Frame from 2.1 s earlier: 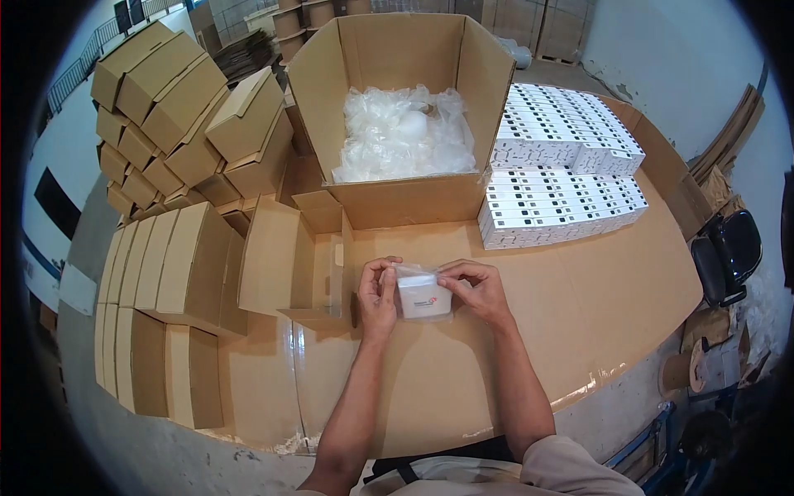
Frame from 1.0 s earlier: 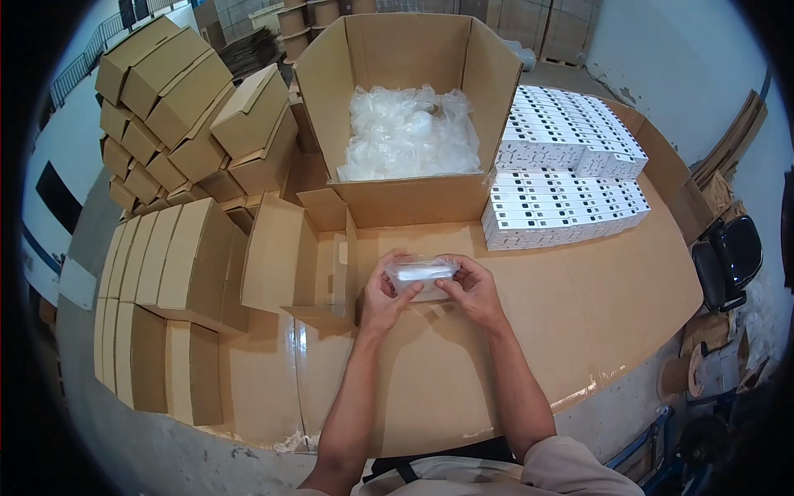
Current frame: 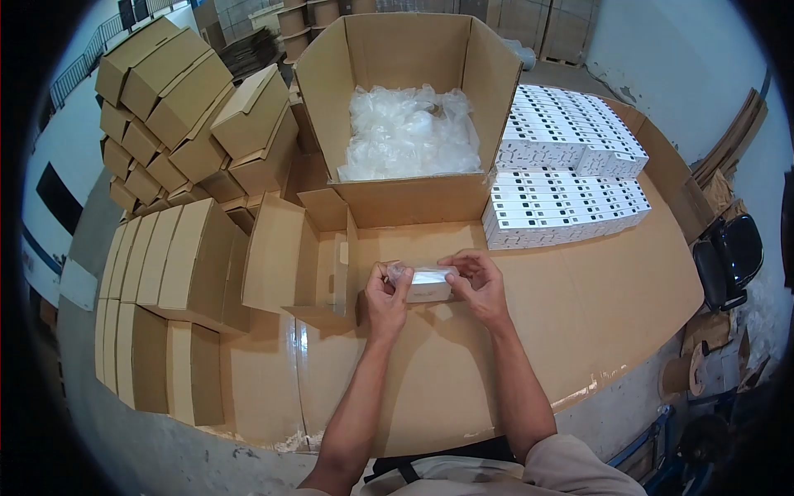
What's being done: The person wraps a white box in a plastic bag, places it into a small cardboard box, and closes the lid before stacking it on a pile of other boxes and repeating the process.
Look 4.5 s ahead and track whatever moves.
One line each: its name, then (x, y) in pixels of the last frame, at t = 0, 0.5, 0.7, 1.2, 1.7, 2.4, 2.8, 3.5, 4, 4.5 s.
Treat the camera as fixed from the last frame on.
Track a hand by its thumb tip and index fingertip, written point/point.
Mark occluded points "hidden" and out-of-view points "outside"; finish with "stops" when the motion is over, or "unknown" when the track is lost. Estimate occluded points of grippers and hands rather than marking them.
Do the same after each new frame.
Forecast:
white box wrapped in plastic: (428, 285) (429, 285) (429, 285) (432, 279) (439, 279) (435, 280) (434, 279) (368, 220) (319, 200) (324, 213)
left hand: (409, 269)/(403, 269) (408, 268)/(401, 272) (408, 268)/(400, 273) (406, 272)/(385, 266) (428, 284)/(426, 268) (422, 283)/(411, 263) (423, 282)/(410, 260) (398, 382)/(384, 356) stops
right hand: (448, 273)/(450, 268) (436, 290)/(430, 273) (436, 288)/(433, 270) (441, 284)/(442, 268) (446, 283)/(445, 268) (450, 283)/(447, 266) (451, 282)/(448, 270) (396, 225)/(393, 212) (343, 198)/(334, 187) (339, 210)/(333, 203)

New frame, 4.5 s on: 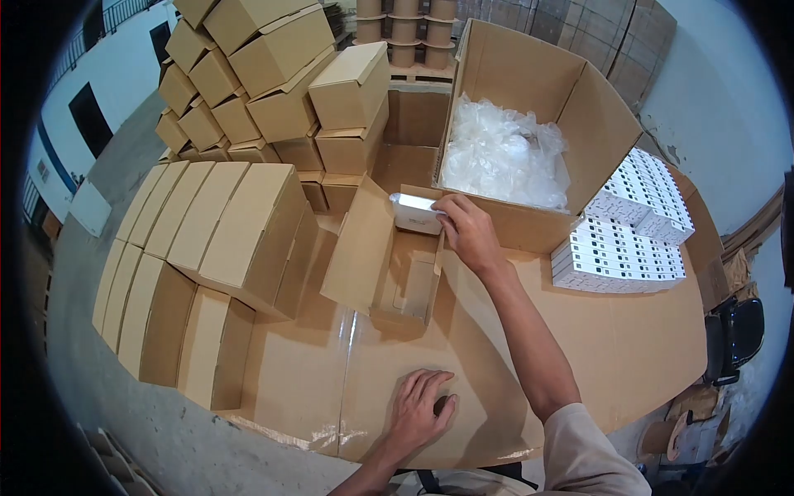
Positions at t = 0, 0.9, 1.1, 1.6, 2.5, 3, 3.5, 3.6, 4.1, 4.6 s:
white box with red logo: hidden hidden hidden (675, 228) (664, 224) (663, 229) (666, 236) (671, 236) (661, 265) (621, 276)
left hand: (454, 398)/(450, 375) (456, 400)/(454, 377) (459, 398)/(455, 375) (489, 357)/(489, 331) (503, 292)/(499, 266) (503, 290)/(500, 267) (501, 295)/(500, 269) (502, 296)/(501, 270) (502, 300)/(502, 278) (500, 291)/(497, 275)
right hand: (441, 218)/(437, 209) (450, 241)/(434, 219) (464, 257)/(439, 223) (536, 288)/(521, 273) (653, 237)/(661, 216) (660, 237)/(662, 220) (666, 241)/(670, 228) (669, 246)/(674, 234) (654, 266)/(657, 255) (609, 277)/(613, 263)

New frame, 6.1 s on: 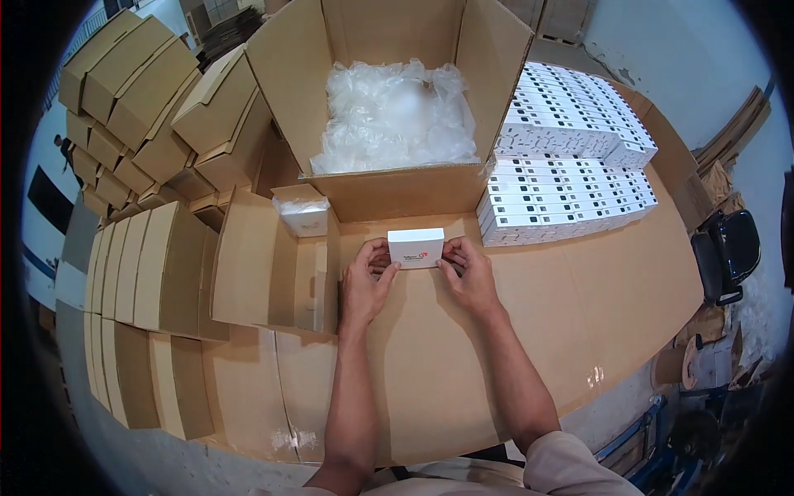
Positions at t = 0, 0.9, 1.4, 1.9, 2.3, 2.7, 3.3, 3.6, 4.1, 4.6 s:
clear plastic bag: hidden hidden hidden (366, 88) (370, 60) (367, 62) (375, 11) (394, 76) (426, 325) (430, 271)
left hand: (396, 265)/(388, 243) (376, 262)/(356, 229) (395, 112)/(388, 103) (363, 82)/(356, 74) (357, 44)/(354, 41) (349, 43)/(343, 41) outside (335, 37)/(331, 33) (405, 290)/(403, 285) (387, 284)/(390, 276)
right hand: (439, 261)/(447, 251) (451, 266)/(452, 235) (451, 262)/(454, 235) (450, 262)/(453, 238) (448, 263)/(453, 239) (450, 265)/(452, 240) (455, 262)/(459, 238) (472, 271)/(480, 252) (444, 319)/(441, 312) (472, 291)/(471, 295)

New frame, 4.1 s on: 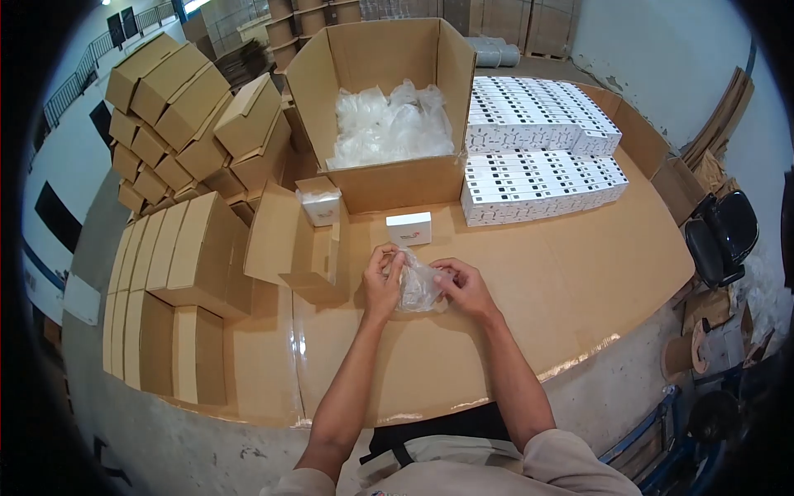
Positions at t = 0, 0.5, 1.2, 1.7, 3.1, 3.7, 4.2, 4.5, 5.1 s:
clear plastic bag: (419, 283) (420, 236) (435, 253) (454, 265) (414, 267) (422, 272) (423, 276) (421, 276) (424, 288)
left hand: (401, 254)/(400, 251) (386, 247)/(389, 244) (417, 266)/(413, 264) (426, 288)/(421, 283) (380, 249)/(388, 261) (418, 265)/(404, 258) (424, 269)/(410, 260) (420, 269)/(408, 259) (423, 278)/(416, 264)
right hand: (434, 276)/(432, 272) (454, 250)/(455, 255) (448, 252)/(444, 250) (489, 242)/(479, 261) (441, 257)/(441, 268) (445, 257)/(452, 245) (446, 258)/(451, 250) (445, 261)/(448, 258) (445, 271)/(450, 259)

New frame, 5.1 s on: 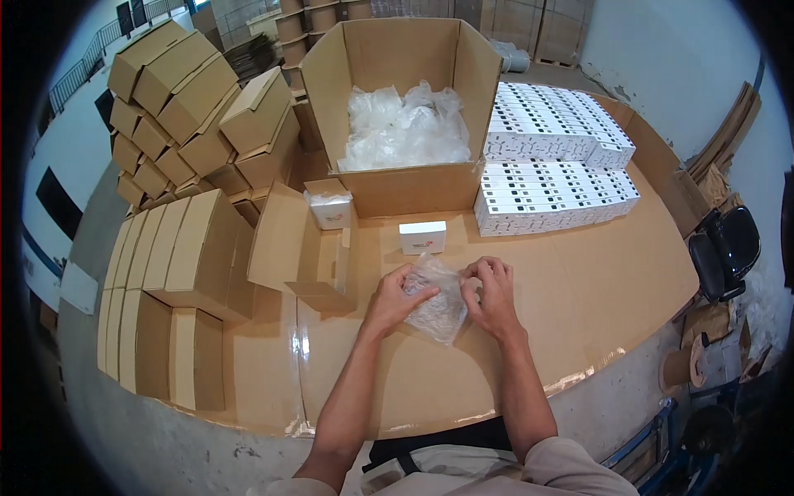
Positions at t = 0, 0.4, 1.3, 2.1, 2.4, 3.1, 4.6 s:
white box with red logo: (422, 237) (422, 237) (423, 235) (449, 209) (457, 207) (437, 239) (418, 257)
clear plastic bag: (437, 300) (437, 302) (426, 275) (426, 276) (427, 276) (425, 279) (415, 273)
left hand: (436, 289)/(428, 274) (444, 297)/(431, 277) (431, 292)/(422, 274) (433, 290)/(420, 277) (434, 291)/(422, 278) (432, 290)/(418, 278) (386, 254)/(398, 259)
right hand: (460, 284)/(466, 272) (441, 278)/(442, 268) (442, 238)/(444, 216) (467, 225)/(478, 212) (474, 223)/(482, 218) (460, 234)/(466, 225) (434, 255)/(435, 234)

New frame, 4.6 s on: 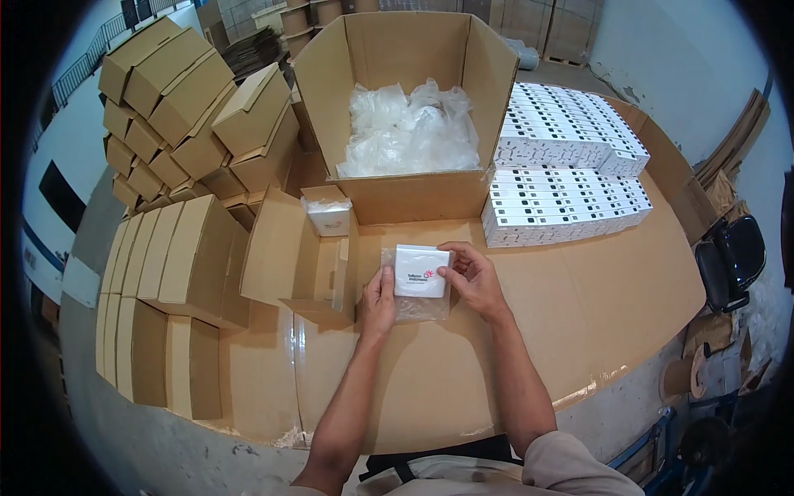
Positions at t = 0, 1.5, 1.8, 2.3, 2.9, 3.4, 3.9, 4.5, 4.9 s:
white box with red logo: (421, 272) (422, 280) (423, 286) stops
left hand: (386, 267)/(400, 271) (411, 274)/(408, 262) (412, 277)/(408, 273) (408, 274)/(396, 282) (407, 275)/(392, 283) (408, 275)/(396, 283) (406, 273)/(395, 272) (411, 285)/(408, 282) (414, 284)/(412, 276)
right hand: (438, 270)/(439, 248) (432, 280)/(432, 260) (435, 279)/(437, 277) (435, 274)/(446, 274) (433, 292)/(425, 286) (431, 288)/(425, 274) stops

